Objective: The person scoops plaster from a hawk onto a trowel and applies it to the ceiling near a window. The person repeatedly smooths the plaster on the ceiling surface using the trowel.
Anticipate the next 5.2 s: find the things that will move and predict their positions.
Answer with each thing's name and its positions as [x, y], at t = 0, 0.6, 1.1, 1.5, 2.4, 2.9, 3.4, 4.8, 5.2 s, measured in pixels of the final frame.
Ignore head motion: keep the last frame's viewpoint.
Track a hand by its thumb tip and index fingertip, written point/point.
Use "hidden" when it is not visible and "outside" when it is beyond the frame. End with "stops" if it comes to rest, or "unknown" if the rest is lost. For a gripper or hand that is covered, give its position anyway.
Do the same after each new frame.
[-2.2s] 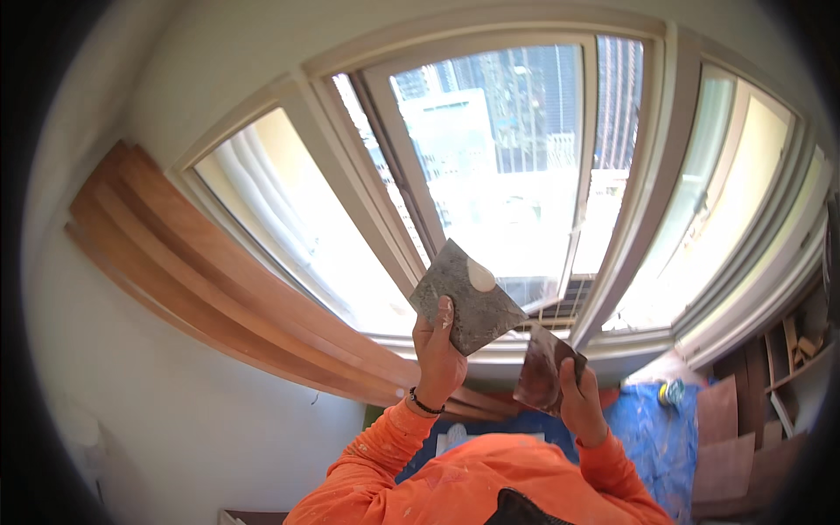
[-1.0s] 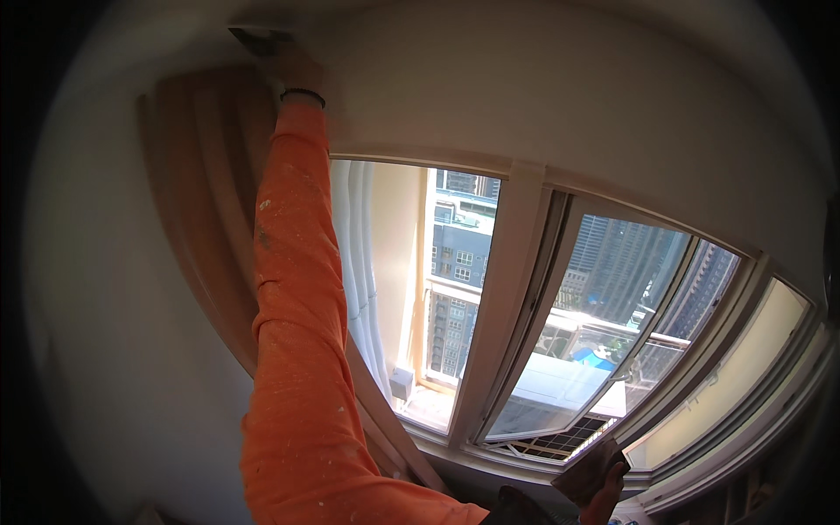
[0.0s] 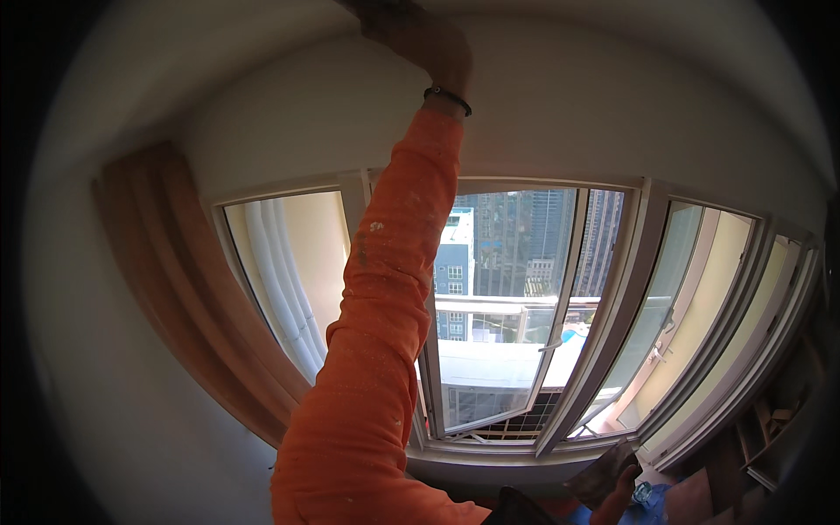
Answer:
grey metal plastering blade: [373, 7] [165, 143] [168, 96] outside [484, 479] outside hidden hidden outside
rust-stained metal plastering blade: hidden [553, 447] [530, 457] [572, 466] [494, 445] [359, 461] [320, 476] [294, 505] [251, 510]
left hand: [403, 2]/outside [187, 119]/[179, 120] [168, 107]/[169, 89] outside [477, 511]/[498, 488] outside unknown

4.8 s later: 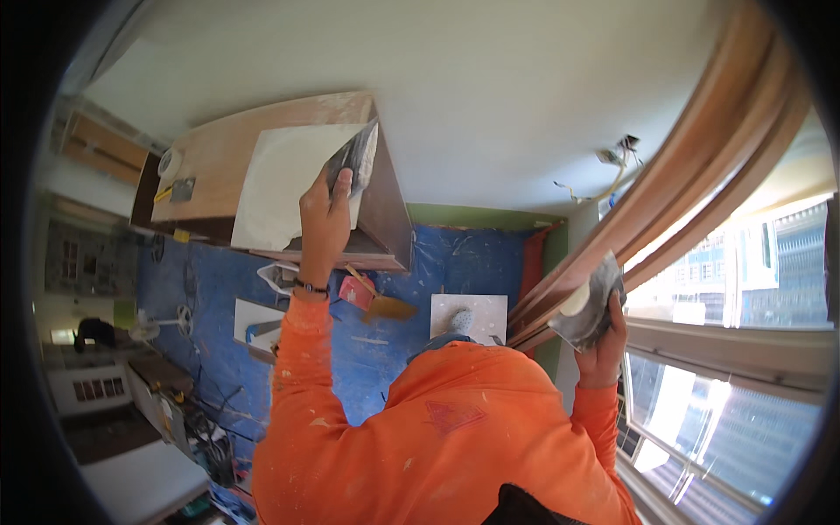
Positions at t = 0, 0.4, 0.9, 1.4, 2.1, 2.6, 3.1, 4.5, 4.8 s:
grey metal plastering blade: [352, 160] [548, 345] [264, 158] [390, 174] [656, 397] [627, 469] [620, 475] hidden hidden
rust-stained metal plastering blade: [589, 303] [576, 270] [617, 308] [625, 329] [621, 449] [620, 488] [623, 496] [617, 517] outside
left hand: [344, 178]/[346, 180] [522, 355]/[547, 348] [264, 178]/[267, 156] [373, 202]/[368, 192] [654, 392]/[659, 385] [620, 458]/[630, 477] [643, 470]/[639, 466] unknown
right hand: [615, 292]/[599, 275] [596, 268]/[574, 256] [642, 297]/[632, 280] [653, 326]/[643, 303] [654, 450]/[643, 427] [626, 501]/[635, 484] [629, 511]/[639, 494] outside/[629, 508] outside

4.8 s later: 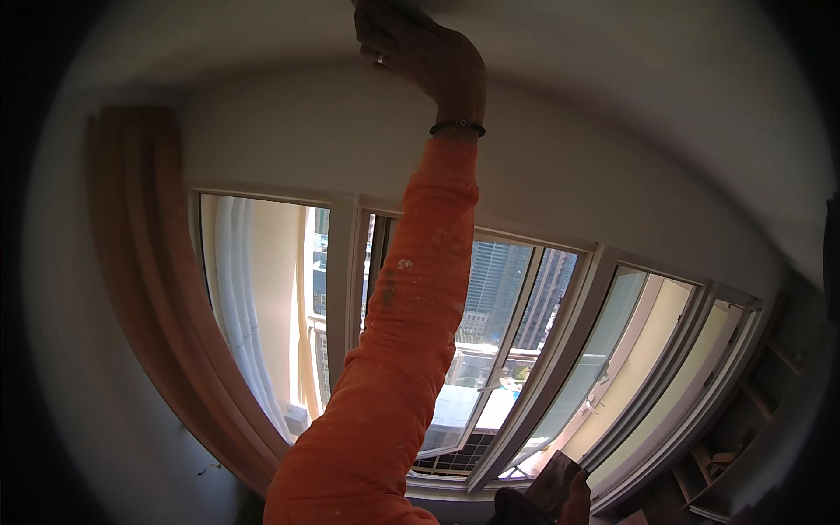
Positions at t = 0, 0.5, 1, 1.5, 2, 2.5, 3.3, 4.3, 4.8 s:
grey metal plastering blade: [391, 10] [350, 3] [577, 51] [665, 138] outside [694, 101] [484, 51] [687, 105] [299, 28]
rust-stained metal plastering blade: [555, 482] [572, 495] outside outside [588, 502] outside [586, 519] outside [593, 514]
left hand: [426, 18]/outside [376, 14]/outside [602, 73]/[568, 33] [658, 159]/[651, 113] [370, 6]/outside [702, 136]/[699, 88] [485, 54]/[437, 24] [691, 122]/[671, 86] [342, 52]/[310, 37]
right hand: [571, 472]/[550, 473] [591, 479]/[569, 479] [621, 517]/[599, 514] outside/[608, 519] [601, 496]/[597, 482] outside [624, 506]/[607, 501] outside [630, 500]/[614, 495]

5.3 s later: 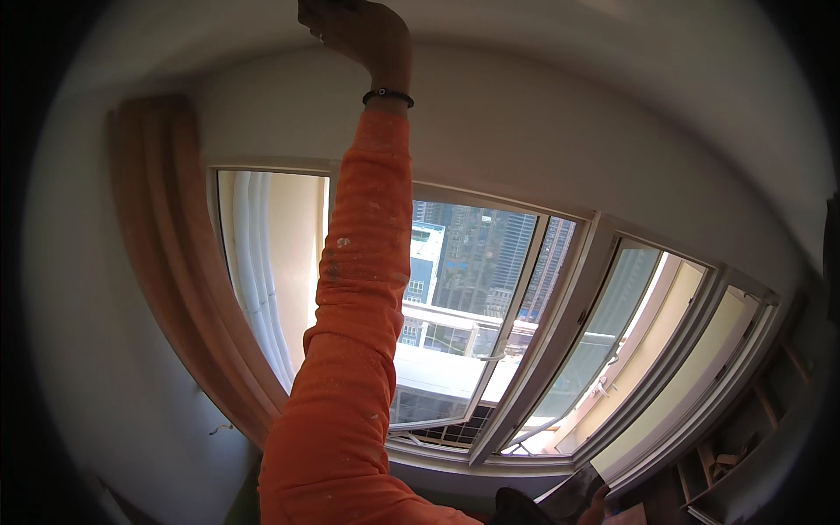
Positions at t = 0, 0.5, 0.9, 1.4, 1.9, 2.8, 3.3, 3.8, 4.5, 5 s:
grey metal plastering blade: [322, 7] [693, 84] [585, 446] [457, 403] [421, 397] [311, 139] [428, 25] [351, 4] [675, 104] [277, 13]
rust-stained metal plastering blade: [574, 493] [584, 521] [560, 481] [532, 444] [498, 423] [493, 431] [537, 453] [546, 464] [568, 485] [558, 464]
left hand: outside [697, 111]/[686, 64] [572, 456]/[599, 433] [441, 412]/[454, 404] [407, 386]/[415, 382] [338, 158]/[332, 142] [441, 22]/[394, 8] [382, 22]/[341, 11] [674, 123]/[656, 79] [320, 31]/[286, 25]
right hand: [611, 485]/[597, 479] [620, 519]/[608, 509] [592, 478]/[580, 462] [558, 441]/[547, 427] [524, 430]/[523, 418] [515, 422]/[507, 433] [563, 442]/[557, 444] [571, 453]/[564, 456] [589, 481]/[579, 477] [583, 454]/[575, 456]

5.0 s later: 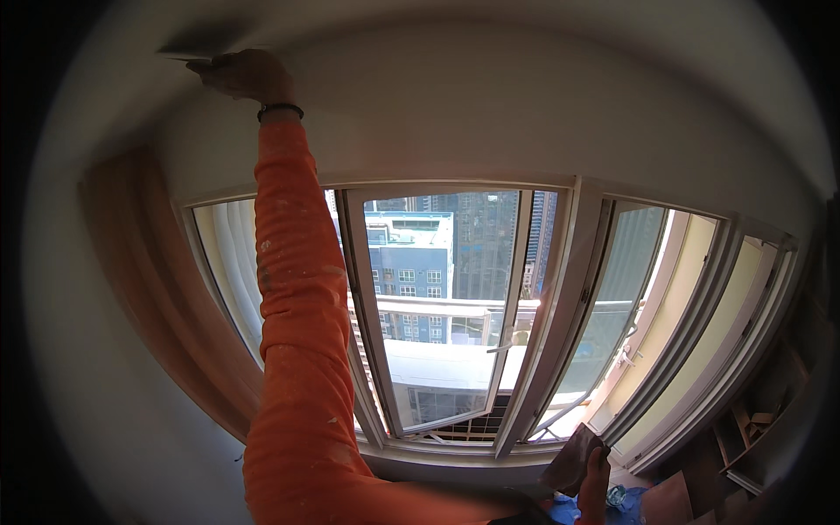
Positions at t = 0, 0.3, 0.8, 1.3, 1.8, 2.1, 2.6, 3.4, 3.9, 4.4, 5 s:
grey metal plastering blade: [192, 56] outside [673, 87] [555, 451] [459, 393] [469, 393] [272, 82] [313, 40] [559, 21] [278, 67] [484, 15]
rust-stained metal plastering blade: [574, 459] [574, 471] [590, 483] [576, 439] [549, 413] [497, 442] [550, 451] [566, 464] [597, 498] [587, 481] [589, 493]
left hand: [235, 59]/[205, 64] [358, 9]/[309, 6] [678, 140]/[663, 98] [525, 483]/[559, 464] [438, 392]/[441, 379] [451, 395]/[449, 380] [305, 83]/[300, 78] [332, 35]/[299, 29] [612, 34]/[559, 3] [325, 73]/[304, 59] [524, 26]/[484, 7]
right hand: [599, 448]/[593, 447] [601, 462]/[590, 459] [621, 481]/[610, 468] [587, 437]/[568, 423] [576, 416]/[572, 399] [514, 427]/[505, 422] [569, 442]/[562, 439] [590, 454]/[585, 450] [616, 498]/[615, 492] [607, 478]/[606, 468] [616, 489]/[614, 486]

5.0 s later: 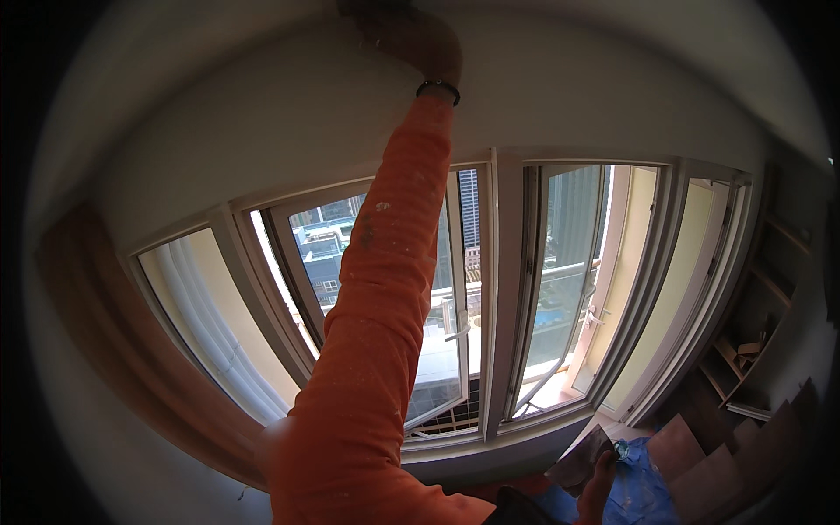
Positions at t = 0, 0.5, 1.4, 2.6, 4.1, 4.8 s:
grey metal plastering blade: [370, 7] [497, 231] [438, 400] [186, 84] [170, 70] outside
rust-stained metal plastering blade: [581, 461] [569, 445] [536, 412] [523, 437] [533, 437] [551, 452]
left hand: [414, 9]/outside [506, 256]/[510, 235] [419, 404]/[427, 397] [224, 81]/[200, 80] [194, 54]/[167, 59] [502, 2]/outside
right hand: [608, 452]/[607, 448] [604, 435]/[591, 422] [560, 413]/[559, 401] [542, 421]/[535, 419] [555, 422]/[549, 422] [579, 439]/[571, 436]

